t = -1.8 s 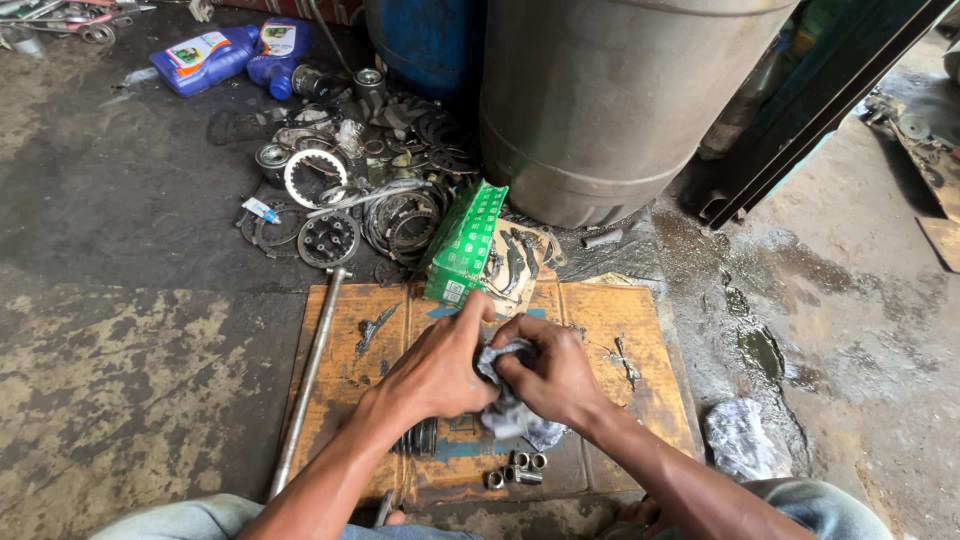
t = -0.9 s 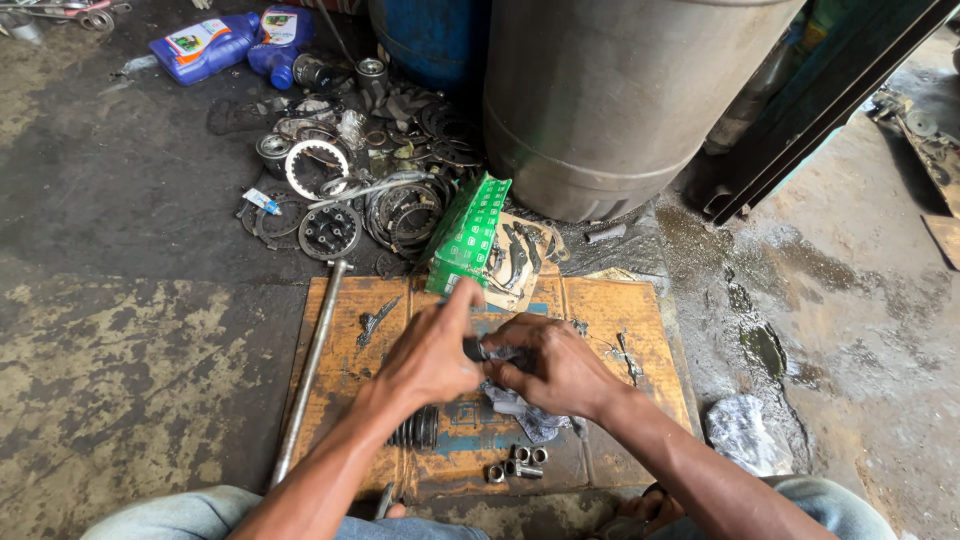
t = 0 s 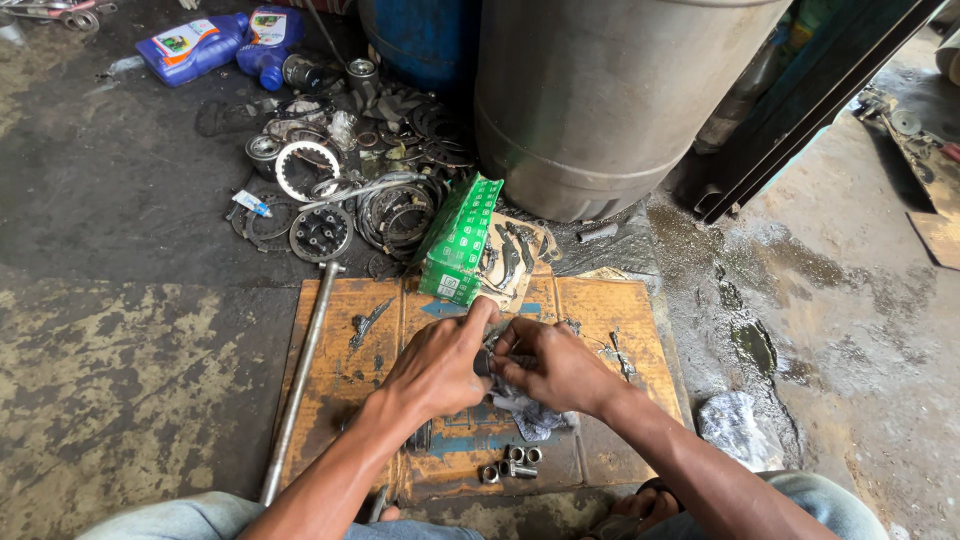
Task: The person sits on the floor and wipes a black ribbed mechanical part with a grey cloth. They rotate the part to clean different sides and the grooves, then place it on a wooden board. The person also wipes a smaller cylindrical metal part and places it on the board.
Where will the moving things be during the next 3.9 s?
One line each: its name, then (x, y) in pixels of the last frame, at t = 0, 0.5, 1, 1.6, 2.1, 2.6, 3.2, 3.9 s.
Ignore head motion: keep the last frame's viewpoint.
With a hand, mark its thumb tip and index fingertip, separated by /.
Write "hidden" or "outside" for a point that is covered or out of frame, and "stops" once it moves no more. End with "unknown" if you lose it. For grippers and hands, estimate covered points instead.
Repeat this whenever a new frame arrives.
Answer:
grey cloth: (531, 408) (529, 406) (533, 382) (548, 378) (562, 436) (574, 416) (572, 439) (572, 439)
short black conical rubber boot: (485, 360) (476, 349) (468, 339) (453, 323) (437, 331) (439, 336) (450, 334) (514, 327)
left hand: (469, 377)/(486, 318) (481, 343)/(501, 335) (481, 342)/(466, 306) (484, 337)/(459, 288) (473, 323)/(443, 276) (476, 324)/(445, 276) (435, 304)/(453, 306) (396, 297)/(374, 296)
right hand: (507, 369)/(506, 357) (501, 361)/(498, 358) (525, 334)/(505, 343) (550, 328)/(534, 320) (587, 394)/(578, 406) (601, 375)/(580, 371) (521, 377)/(522, 331) (501, 362)/(510, 308)

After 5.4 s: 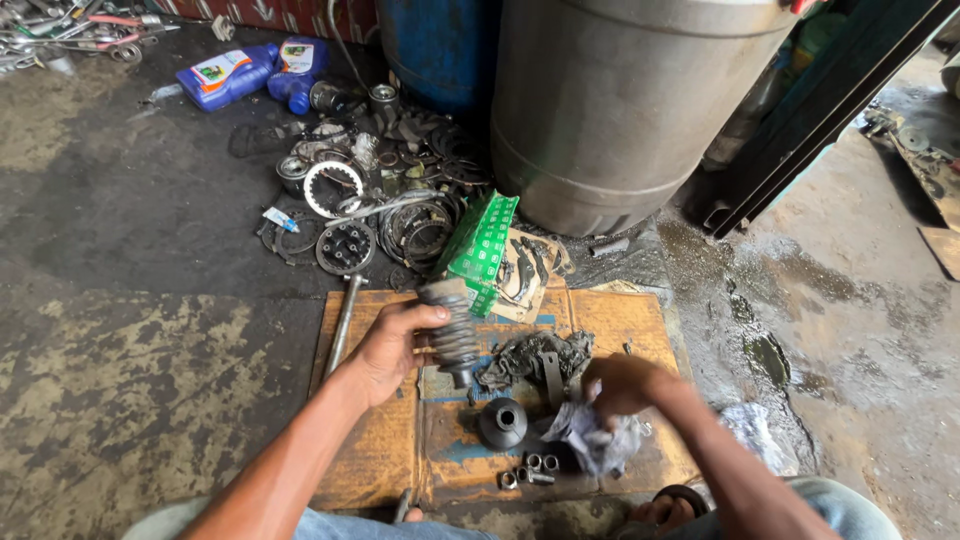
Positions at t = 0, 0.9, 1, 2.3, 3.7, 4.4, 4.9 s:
grey cloth: (597, 432) (563, 313) (557, 322) (518, 308) (526, 304) (562, 345) (559, 342)
long black ribbed rubber boot: (451, 330) (491, 336) (511, 354) (469, 309) (448, 308) (424, 269) (489, 313)
left hand: (444, 317)/(454, 316) (477, 327)/(491, 315) (498, 352)/(514, 331) (452, 292)/(470, 292) (433, 294)/(466, 298) (404, 248)/(419, 260) (503, 331)/(489, 311)
right hand: (610, 423)/(585, 402) (590, 288)/(573, 299) (580, 292)/(563, 305) (540, 298)/(547, 300) (586, 277)/(562, 271) (580, 317)/(563, 314) (517, 346)/(503, 282)

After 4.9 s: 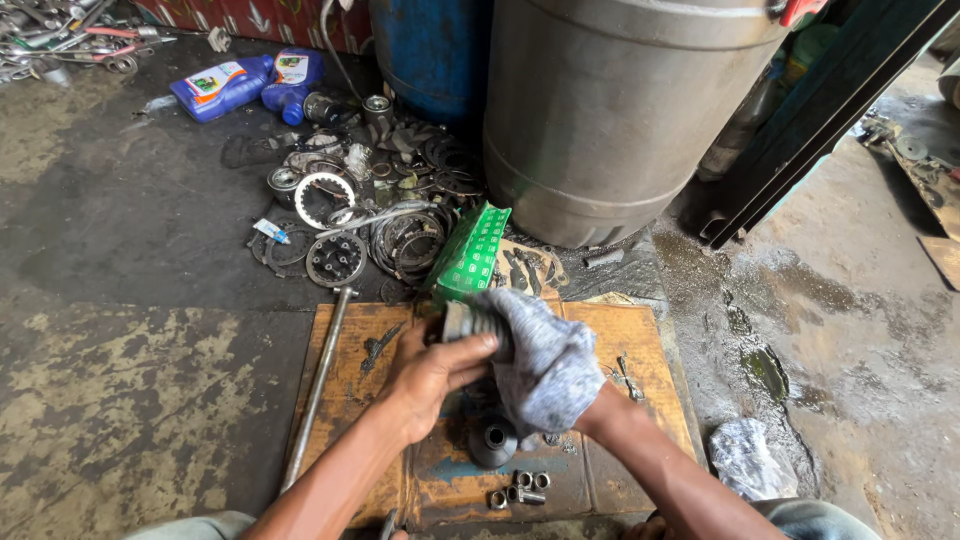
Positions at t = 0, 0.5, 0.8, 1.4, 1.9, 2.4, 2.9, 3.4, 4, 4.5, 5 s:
grey cloth: (546, 360) (547, 385) (531, 390) (523, 393) (529, 384) (538, 384) (557, 374) (540, 389) (530, 372) (533, 384) (552, 370)
long black ribbed rubber boot: (474, 330) (486, 361) (486, 367) (484, 376) (483, 383) (499, 383) (479, 377) (477, 377) (475, 376) (479, 355) (464, 350)
left hand: (493, 345)/(480, 324) (509, 403)/(493, 352) (457, 399)/(467, 355) (466, 422)/(468, 414) (488, 435)/(470, 382) (453, 395)/(468, 394) (481, 429)/(483, 378) (479, 374)/(487, 362) (473, 409)/(470, 367) (465, 360)/(469, 331) (440, 367)/(445, 325)
right hand: (507, 361)/(492, 296) (520, 405)/(504, 355) (507, 409)/(502, 377) (513, 400)/(518, 380) (510, 404)/(502, 360) (518, 390)/(514, 362) (522, 376)/(516, 345) (501, 395)/(505, 351) (520, 397)/(513, 388) (541, 331)/(525, 337) (538, 347)/(525, 344)

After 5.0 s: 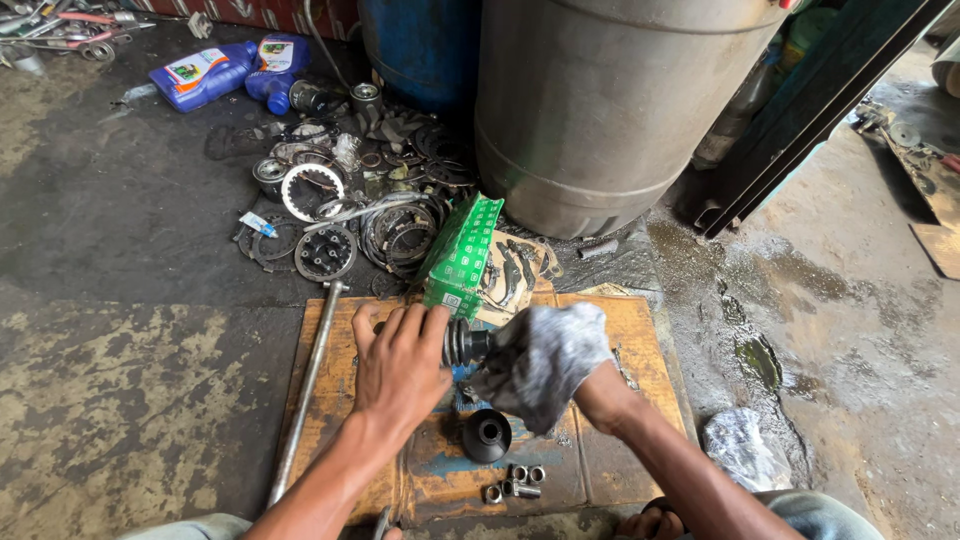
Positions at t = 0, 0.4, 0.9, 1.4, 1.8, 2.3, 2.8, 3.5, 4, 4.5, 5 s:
grey cloth: (546, 363) (535, 375) (561, 359) (525, 375) (555, 360) (539, 373) (528, 370) (533, 369) (536, 373) (535, 367) (527, 371)
long black ribbed rubber boot: (458, 343) (465, 369) (459, 382) (476, 372) (470, 365) (495, 373) (479, 380) (485, 388) (491, 389) (501, 379) (483, 381)
left hand: (434, 362)/(438, 319) (469, 416)/(469, 388) (445, 444)/(461, 407) (473, 389)/(471, 353) (447, 390)/(454, 351) (457, 367)/(468, 346) (464, 416)/(453, 389) (464, 418)/(460, 403) (463, 418)/(462, 400) (465, 369)/(477, 356) (466, 402)/(463, 345)
right hand: (532, 341)/(519, 337) (505, 390)/(499, 373) (522, 385)/(520, 349) (514, 352)/(501, 351) (517, 373)/(511, 352) (532, 341)/(517, 347) (509, 388)/(506, 358) (534, 373)/(515, 369) (514, 365)/(508, 367) (520, 334)/(506, 334) (508, 354)/(507, 343)

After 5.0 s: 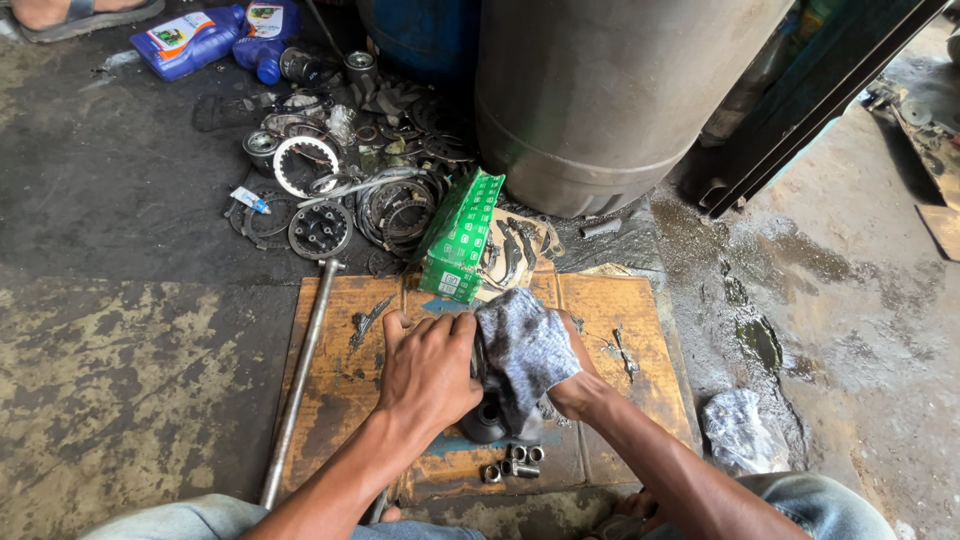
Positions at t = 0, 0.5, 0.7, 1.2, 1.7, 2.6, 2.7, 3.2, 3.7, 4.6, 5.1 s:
grey cloth: (526, 351) (524, 356) (509, 367) (490, 394) (517, 372) (521, 358) (521, 360) (503, 374) (504, 356) (524, 344) (509, 346)
long black ribbed rubber boot: (482, 361) (485, 364) (472, 360) (431, 424) (452, 403) (489, 366) (489, 360) (473, 363) (477, 368) (469, 351) (480, 366)
left hand: (464, 383)/(461, 325) (464, 391)/(461, 364) (457, 399)/(452, 386) (470, 440)/(471, 428) (463, 397)/(461, 398) (455, 348)/(461, 339) (449, 364)/(462, 340) (455, 407)/(454, 390) (455, 389)/(450, 375) (457, 387)/(448, 344) (470, 406)/(467, 385)
right hand: (507, 334)/(506, 323) (497, 330)/(484, 330) (479, 368)/(479, 347) (479, 423)/(491, 371) (493, 358)/(496, 359) (503, 325)/(484, 325) (498, 330)/(481, 323) (475, 362)/(474, 366) (488, 347)/(495, 335) (516, 342)/(513, 306) (504, 364)/(510, 321)

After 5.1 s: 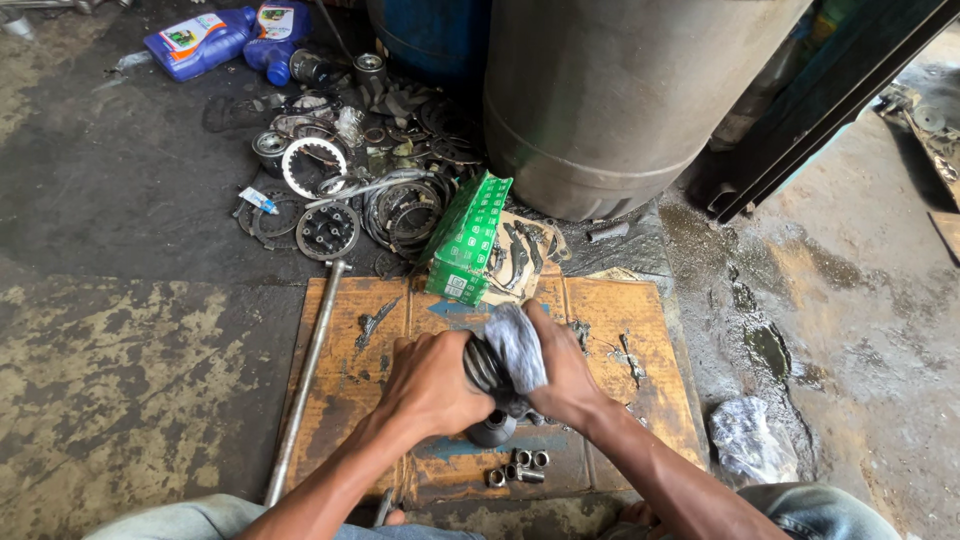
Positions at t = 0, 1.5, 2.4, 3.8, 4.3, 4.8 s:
grey cloth: (514, 349) (507, 389) (576, 310) (516, 347) (508, 345) (521, 345)
long black ribbed rubber boot: (486, 369) hidden (479, 342) (472, 341) (474, 344) (490, 361)
left hand: (475, 410)/(472, 388) (480, 436)/(475, 403) (478, 383)/(463, 355) (508, 381)/(507, 356) (503, 384)/(476, 340) (523, 400)/(505, 347)
right hand: (510, 367)/(516, 324) (493, 363)/(495, 355) (600, 288)/(560, 288) (508, 334)/(497, 321) (495, 343)/(482, 325) (512, 325)/(491, 325)

